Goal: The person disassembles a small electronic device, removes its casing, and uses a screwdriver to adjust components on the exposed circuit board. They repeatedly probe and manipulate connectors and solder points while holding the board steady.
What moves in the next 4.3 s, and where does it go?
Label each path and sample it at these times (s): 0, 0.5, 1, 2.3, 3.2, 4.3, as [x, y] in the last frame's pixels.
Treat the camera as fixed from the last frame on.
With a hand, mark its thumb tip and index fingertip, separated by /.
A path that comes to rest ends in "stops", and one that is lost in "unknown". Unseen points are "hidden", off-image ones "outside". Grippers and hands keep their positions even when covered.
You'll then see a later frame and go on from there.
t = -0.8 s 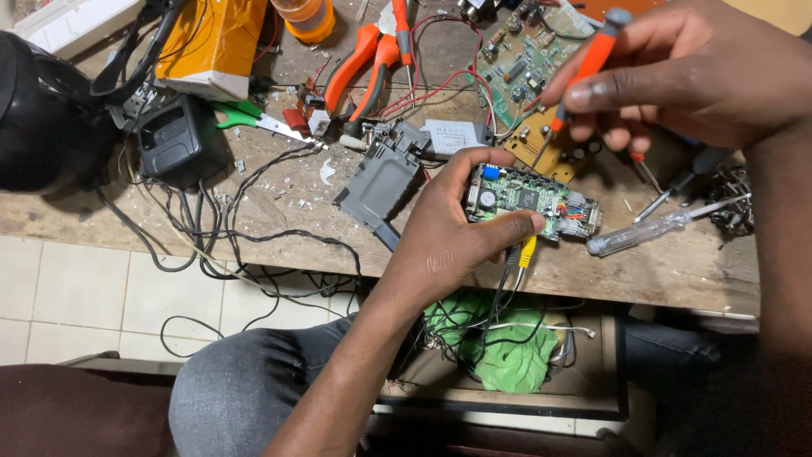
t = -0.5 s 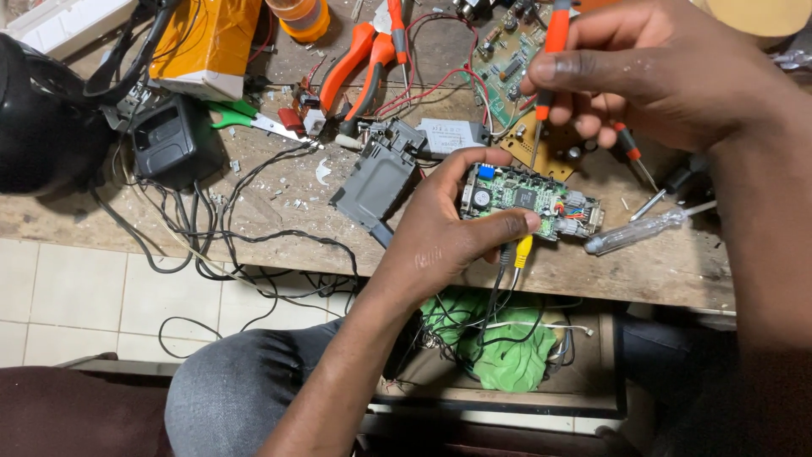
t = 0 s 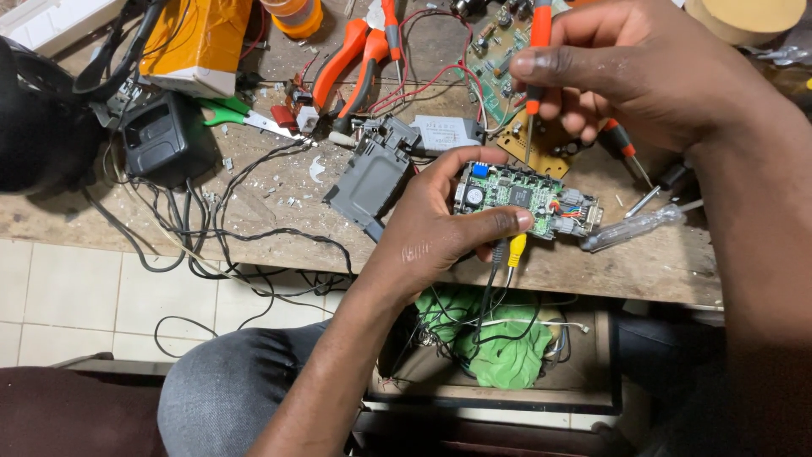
small green circuit board device with plugged-in cables: [525, 201] [526, 198] [526, 196] [536, 210] [534, 236] [526, 244]
orange precision screwdriver with grey cap: [537, 63] [532, 59] [553, 65] [560, 46] [556, 130] [552, 132]
left hand: [525, 216]/[508, 164] [525, 215]/[510, 162] [525, 220]/[508, 151] [520, 212]/[517, 141] [526, 225]/[521, 162] [515, 230]/[514, 174]
right hand: [516, 69]/[529, 85] [502, 66]/[535, 92] [496, 38]/[550, 78] [511, 33]/[542, 44] [507, 169]/[515, 175] [504, 170]/[503, 179]

